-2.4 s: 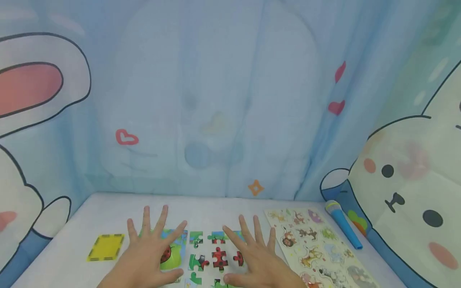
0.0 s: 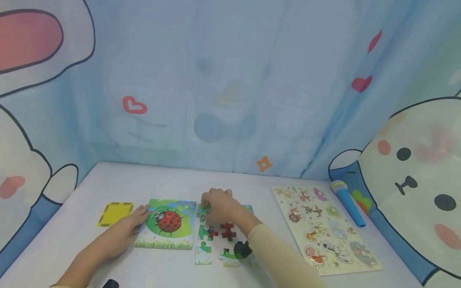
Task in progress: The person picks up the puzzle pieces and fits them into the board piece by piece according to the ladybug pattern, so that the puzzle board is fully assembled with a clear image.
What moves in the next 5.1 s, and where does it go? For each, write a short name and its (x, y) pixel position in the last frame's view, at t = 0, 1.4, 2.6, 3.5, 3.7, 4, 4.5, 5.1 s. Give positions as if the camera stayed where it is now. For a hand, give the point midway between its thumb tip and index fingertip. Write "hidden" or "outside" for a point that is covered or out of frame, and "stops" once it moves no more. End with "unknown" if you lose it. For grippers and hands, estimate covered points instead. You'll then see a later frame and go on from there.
green corner puzzle piece with ladybug antenna: (203, 213) (157, 205) stops
blue-green edge puzzle piece with red tab: hidden hidden (226, 209) (196, 202) (185, 206) (176, 206) (171, 206) (172, 206)
right hand: (219, 211) (175, 209) (241, 207) (210, 202) (200, 205) (189, 207) (187, 208) (210, 199)

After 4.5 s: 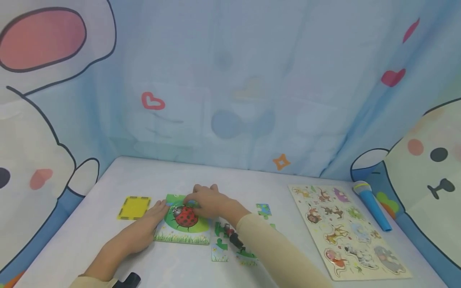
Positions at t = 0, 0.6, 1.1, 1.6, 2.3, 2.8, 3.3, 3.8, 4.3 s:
blue sky corner puzzle piece: (264, 210) (262, 208) (261, 205) (263, 209) (239, 201) (212, 207) (206, 203) stops
right hand: (202, 205) (226, 197) (270, 203) (275, 207) (250, 199) (226, 204) (218, 206) stops

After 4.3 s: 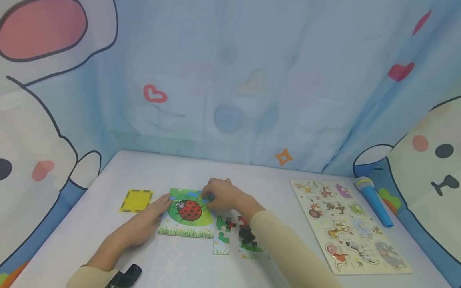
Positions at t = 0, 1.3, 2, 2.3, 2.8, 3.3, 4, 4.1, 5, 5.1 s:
green edge puzzle piece with ladybug head: (225, 223) (225, 223) (226, 220) (220, 211) (189, 210) (176, 212) stops
right hand: (218, 200) (228, 203) (241, 218) (235, 213) (206, 210) (194, 210) (204, 206) (213, 204) (258, 220) (257, 219)

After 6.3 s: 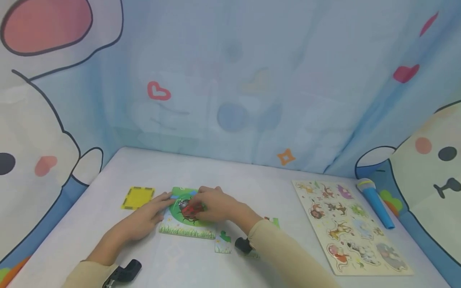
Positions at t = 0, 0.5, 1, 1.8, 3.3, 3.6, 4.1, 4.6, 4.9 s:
red and light green edge puzzle piece: (272, 222) hidden hidden (268, 219) (207, 211) stops
dark green grassy corner puzzle piece: (223, 242) (223, 242) (223, 242) (223, 242) (223, 242) (223, 242) (223, 242) (224, 243) (219, 230)
right hand: (206, 211) (212, 209) (256, 207) (281, 217) (220, 213) (223, 215) (233, 230) (239, 241) (234, 229)

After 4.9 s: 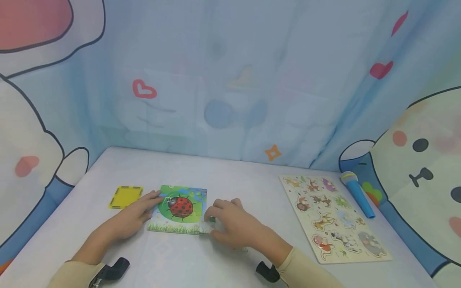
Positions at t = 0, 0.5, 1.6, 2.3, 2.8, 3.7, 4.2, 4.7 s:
dark green grassy corner puzzle piece: (207, 226) (183, 217) (161, 223) stops
grassy edge puzzle piece with ladybug legs: (238, 242) (238, 242) (238, 242) (238, 242) (238, 242) (230, 235) (210, 232) (189, 224)
right hand: (222, 224) (197, 217) (177, 220) (221, 212) (250, 226) (246, 238) (228, 233) (207, 224)

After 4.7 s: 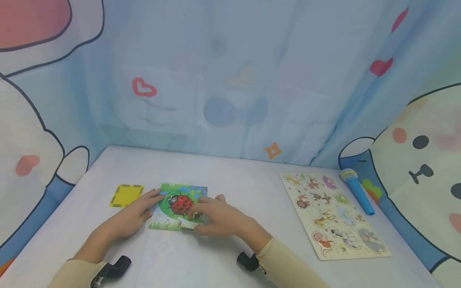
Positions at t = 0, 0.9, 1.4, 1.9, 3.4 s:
grassy edge puzzle piece with ladybug legs: (189, 222) (179, 223) stops
right hand: (208, 222) (195, 221) (220, 212) (258, 227) unknown

